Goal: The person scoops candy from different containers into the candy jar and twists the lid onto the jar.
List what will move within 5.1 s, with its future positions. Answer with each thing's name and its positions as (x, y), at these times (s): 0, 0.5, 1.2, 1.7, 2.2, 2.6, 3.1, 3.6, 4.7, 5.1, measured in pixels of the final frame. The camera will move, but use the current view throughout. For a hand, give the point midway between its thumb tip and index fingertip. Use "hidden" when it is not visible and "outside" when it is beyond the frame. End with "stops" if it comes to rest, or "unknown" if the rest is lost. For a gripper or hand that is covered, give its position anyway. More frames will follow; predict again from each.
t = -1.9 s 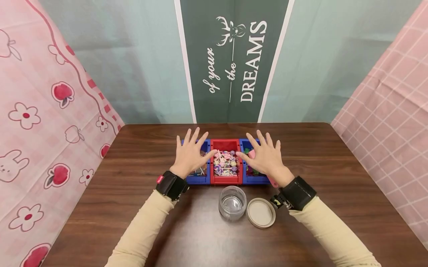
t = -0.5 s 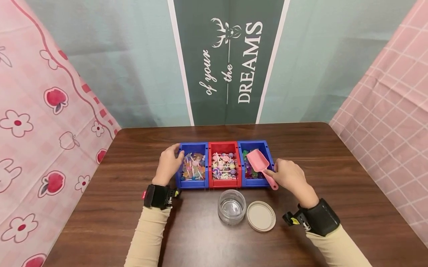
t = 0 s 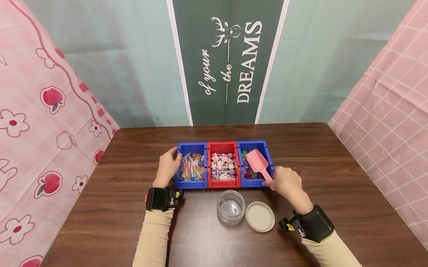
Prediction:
right hand: (275, 188) (276, 187) (277, 177) (275, 171) (275, 171) (277, 168) (276, 168) (276, 170) stops

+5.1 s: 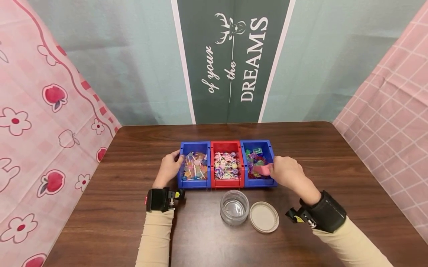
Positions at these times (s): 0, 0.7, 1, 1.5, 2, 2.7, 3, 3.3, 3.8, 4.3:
right hand: (279, 172) (280, 180) (279, 183) (278, 183) (276, 182) (275, 177) (275, 179) (272, 177) stops

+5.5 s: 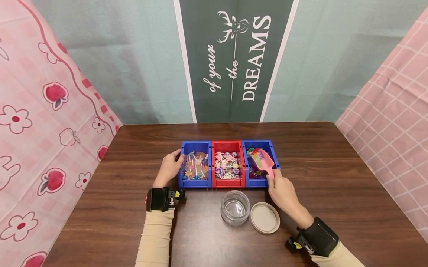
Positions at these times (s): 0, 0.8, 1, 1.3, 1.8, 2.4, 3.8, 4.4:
pink plastic scoop: (265, 163) (268, 166) (269, 167) (268, 172) (265, 185) (265, 200) stops
scoopful of green, yellow and purple lollipops: (258, 158) (258, 161) (259, 162) (256, 168) (254, 183) (251, 203) (241, 205) (235, 208)
right hand: (276, 176) (281, 179) (284, 180) (284, 183) (281, 194) (281, 206) (283, 201) (284, 203)

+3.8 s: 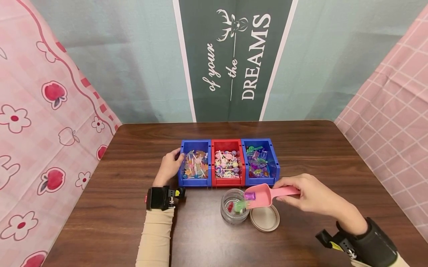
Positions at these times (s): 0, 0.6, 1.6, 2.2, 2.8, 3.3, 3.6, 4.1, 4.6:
pink plastic scoop: (265, 196) (265, 196) (271, 185) (272, 172) (269, 169) (262, 168) (260, 168) (257, 170) (256, 171)
right hand: (283, 199) (284, 201) (289, 188) (289, 172) (287, 167) (277, 160) (272, 160) (264, 164) (264, 167)

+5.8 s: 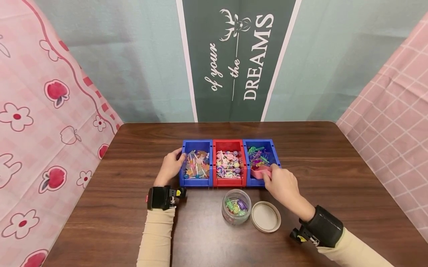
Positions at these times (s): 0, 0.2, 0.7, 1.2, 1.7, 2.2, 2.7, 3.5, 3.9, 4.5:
pink plastic scoop: (261, 173) (262, 171) (263, 171) (263, 170) (267, 169) (266, 168) (265, 165) (266, 164) (265, 163) (269, 162)
scoopful of red, pink and orange lollipops: hidden hidden (257, 167) (257, 168) (260, 166) (260, 165) (259, 160) (259, 160) (259, 159) (261, 157)
right hand: (273, 175) (274, 175) (277, 180) (278, 179) (283, 177) (281, 177) (278, 175) (278, 176) (278, 175) (284, 176)

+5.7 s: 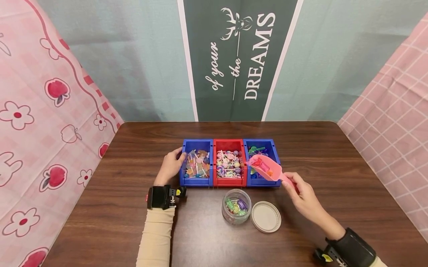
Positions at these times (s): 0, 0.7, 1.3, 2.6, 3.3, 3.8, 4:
pink plastic scoop: (270, 170) (267, 187) (265, 199) stops
scoopful of red, pink and orange lollipops: (261, 165) (257, 184) (254, 199) (256, 199) (235, 207) stops
right hand: (288, 182) (286, 194) (283, 204) (283, 201) (283, 200) (285, 203) (285, 204)

